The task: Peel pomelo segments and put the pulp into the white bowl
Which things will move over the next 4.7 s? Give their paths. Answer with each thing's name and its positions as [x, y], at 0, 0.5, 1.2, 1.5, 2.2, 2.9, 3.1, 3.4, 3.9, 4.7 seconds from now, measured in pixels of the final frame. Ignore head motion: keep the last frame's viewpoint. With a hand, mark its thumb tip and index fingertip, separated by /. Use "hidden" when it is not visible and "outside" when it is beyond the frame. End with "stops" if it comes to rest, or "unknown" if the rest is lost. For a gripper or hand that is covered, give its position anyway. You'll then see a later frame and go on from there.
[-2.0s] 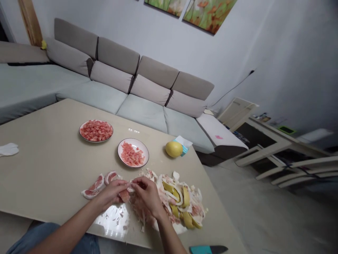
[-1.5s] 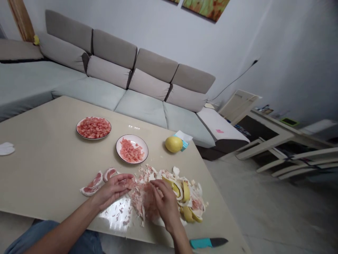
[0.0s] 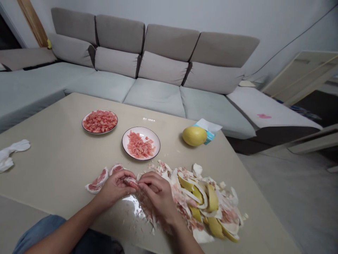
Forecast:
left hand: [136, 189]/[135, 179] [135, 189]/[135, 177] [140, 196]/[143, 185] [139, 191]/[135, 188] [135, 189]/[136, 187] [135, 186]/[135, 184] [134, 182]/[134, 181] [134, 183]/[134, 181] [134, 184]/[135, 182] [135, 186]/[135, 185]
right hand: [140, 183]/[137, 186] [148, 176]/[142, 175] [147, 185]/[146, 189] [149, 177]/[148, 166] [137, 185]/[136, 185] [137, 183]/[137, 183] [139, 180]/[138, 178] [139, 182]/[137, 174] [140, 180]/[139, 179] [147, 173]/[146, 174]

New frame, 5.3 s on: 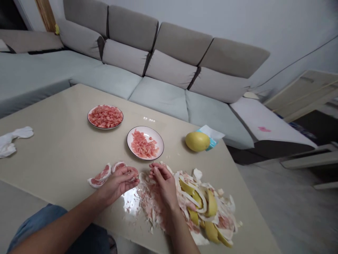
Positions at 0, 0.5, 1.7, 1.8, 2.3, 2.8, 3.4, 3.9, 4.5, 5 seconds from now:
pink pomelo segment: [130, 175] [125, 176] [119, 173] [119, 174] [123, 180] [131, 178] [133, 177] [135, 180] [131, 182] [130, 180]
left hand: [135, 173]/[136, 172] [136, 174]/[136, 176] [126, 172]/[129, 174] [128, 172]/[128, 179] [128, 165]/[132, 173] [136, 180]/[137, 176] [138, 179]/[134, 175] [141, 183]/[135, 179] [135, 175]/[136, 173] [138, 184]/[137, 181]
right hand: [154, 167]/[153, 164] [143, 164]/[140, 164] [141, 174]/[141, 178] [143, 171]/[142, 176] [154, 147]/[153, 146] [139, 190]/[141, 173] [145, 177]/[143, 175] [145, 179]/[143, 176] [156, 175]/[153, 169] [140, 182]/[139, 181]

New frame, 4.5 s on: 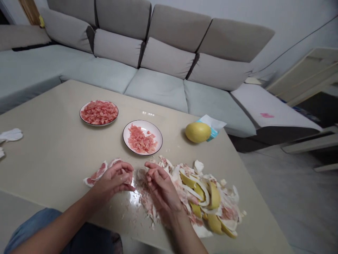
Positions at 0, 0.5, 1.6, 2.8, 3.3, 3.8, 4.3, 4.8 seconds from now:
left hand: [130, 173]/[132, 171] [135, 182]/[134, 179] [133, 170]/[132, 172] [132, 170]/[131, 174] [140, 156]/[137, 154] [140, 163]/[141, 163] [141, 176]/[146, 174] [137, 177]/[143, 178]
right hand: [153, 172]/[149, 165] [136, 180]/[136, 179] [143, 174]/[142, 171] [146, 177]/[142, 179] [150, 176]/[145, 178] [161, 171]/[157, 160] [150, 173]/[148, 162] [144, 177]/[142, 164]

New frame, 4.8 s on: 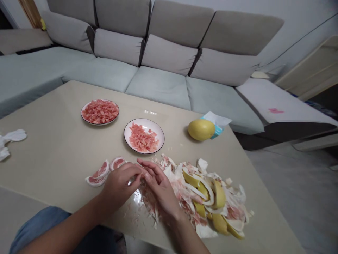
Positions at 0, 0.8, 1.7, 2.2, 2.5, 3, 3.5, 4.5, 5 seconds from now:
pink pomelo segment: hidden hidden hidden hidden hidden [126, 173] [130, 181] [128, 163] [127, 154]
left hand: [138, 175]/[144, 177] [138, 174]/[142, 171] [135, 180]/[142, 183] [141, 172]/[144, 178] [144, 176]/[141, 176] [141, 174]/[138, 172] [145, 175]/[144, 176] [136, 161]/[134, 160] [131, 138]/[136, 140]
right hand: [145, 175]/[143, 162] [143, 178]/[143, 176] [148, 172]/[148, 169] [144, 179]/[143, 177] [149, 175]/[147, 166] [148, 179]/[142, 174] [150, 177]/[148, 180] [163, 172]/[159, 184] [150, 170]/[149, 170]

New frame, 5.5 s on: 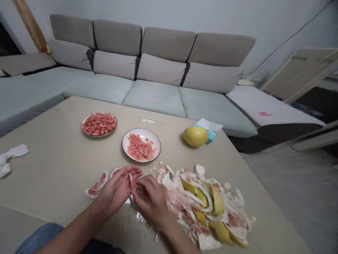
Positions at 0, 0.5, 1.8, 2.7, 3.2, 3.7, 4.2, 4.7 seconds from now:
pink pomelo segment: [132, 183] [136, 179] [138, 179] [140, 182] [138, 181] [138, 180] [139, 183] [131, 177]
left hand: [128, 166]/[136, 167] [138, 182]/[140, 178] [140, 184]/[137, 175] [142, 185]/[143, 178] [138, 180]/[142, 173] [140, 182]/[140, 173] [139, 181]/[141, 175] [131, 174]/[135, 170]
right hand: [135, 192]/[133, 183] [139, 186]/[140, 177] [143, 184]/[140, 184] [142, 187]/[141, 189] [145, 183]/[146, 184] [141, 182]/[141, 179] [148, 179]/[146, 182] [166, 170]/[163, 171]

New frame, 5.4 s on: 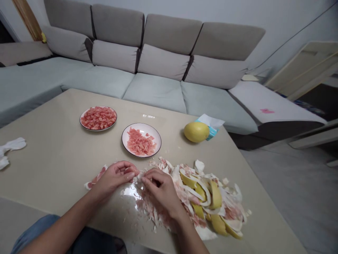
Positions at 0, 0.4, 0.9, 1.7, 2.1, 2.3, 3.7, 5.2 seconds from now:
pink pomelo segment: [132, 176] [134, 177] [134, 177] [134, 176] [134, 175] [134, 176] [126, 171] [127, 172]
left hand: [136, 173]/[136, 169] [139, 182]/[137, 176] [138, 182]/[138, 178] [137, 180]/[137, 177] [138, 177]/[138, 172] [136, 174]/[137, 172] [127, 167]/[128, 165] [126, 168]/[133, 162]
right hand: [144, 177]/[143, 183] [138, 183]/[138, 177] [140, 180]/[140, 181] [139, 182]/[138, 178] [140, 179]/[139, 176] [140, 179]/[141, 179] [143, 150]/[143, 143] [149, 195]/[149, 205]

